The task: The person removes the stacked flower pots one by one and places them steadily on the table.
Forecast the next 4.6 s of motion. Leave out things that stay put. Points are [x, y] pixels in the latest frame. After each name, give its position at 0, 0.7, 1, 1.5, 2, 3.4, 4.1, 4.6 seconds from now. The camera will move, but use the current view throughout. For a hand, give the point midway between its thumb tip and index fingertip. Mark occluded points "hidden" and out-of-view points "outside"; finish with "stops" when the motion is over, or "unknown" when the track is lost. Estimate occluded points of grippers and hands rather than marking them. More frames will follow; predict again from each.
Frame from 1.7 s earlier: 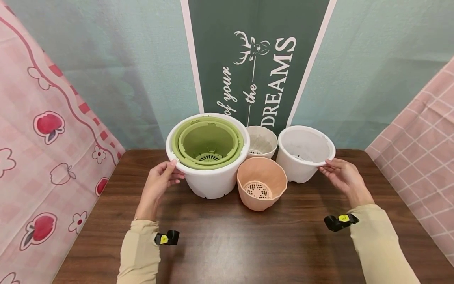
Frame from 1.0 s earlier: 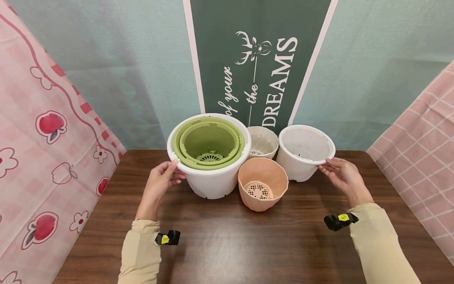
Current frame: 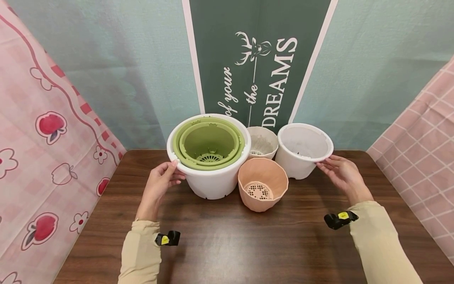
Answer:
right hand: [332, 155] [333, 162] [332, 162] [330, 161] [329, 160] [318, 151] [309, 149] [302, 147]

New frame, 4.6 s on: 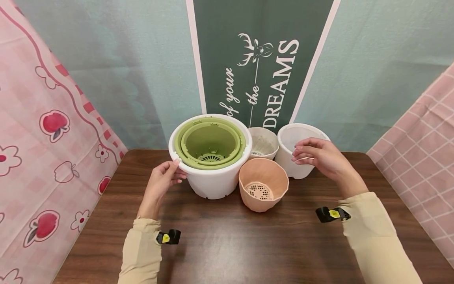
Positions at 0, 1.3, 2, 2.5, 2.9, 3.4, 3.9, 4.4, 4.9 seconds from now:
right hand: [303, 148] [280, 144] [270, 141] [265, 141] [262, 140] [257, 140] [254, 140] [247, 142] [243, 147]

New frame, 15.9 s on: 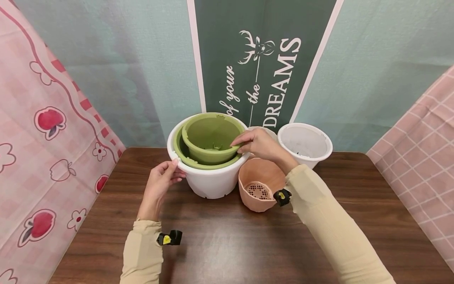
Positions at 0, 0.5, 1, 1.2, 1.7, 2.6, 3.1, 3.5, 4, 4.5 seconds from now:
small green plastic pot: [214, 137] [214, 135] [214, 133] [215, 132] [216, 130] [220, 124] [221, 120] [225, 117] [228, 114] [238, 114]
right hand: [239, 149] [241, 146] [243, 143] [244, 141] [246, 139] [253, 131] [256, 126] [260, 122] [264, 119] [274, 118]

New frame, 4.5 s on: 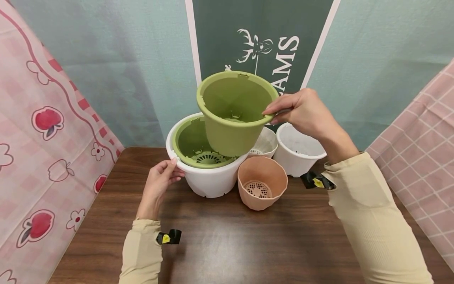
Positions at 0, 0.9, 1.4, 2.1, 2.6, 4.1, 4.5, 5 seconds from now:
small green plastic pot: [236, 113] [266, 116] [280, 117] [294, 121] [306, 127] [332, 155] [338, 158] [341, 168]
right hand: [273, 117] [303, 120] [317, 121] [334, 127] [348, 135] [379, 168] [387, 171] [388, 182]

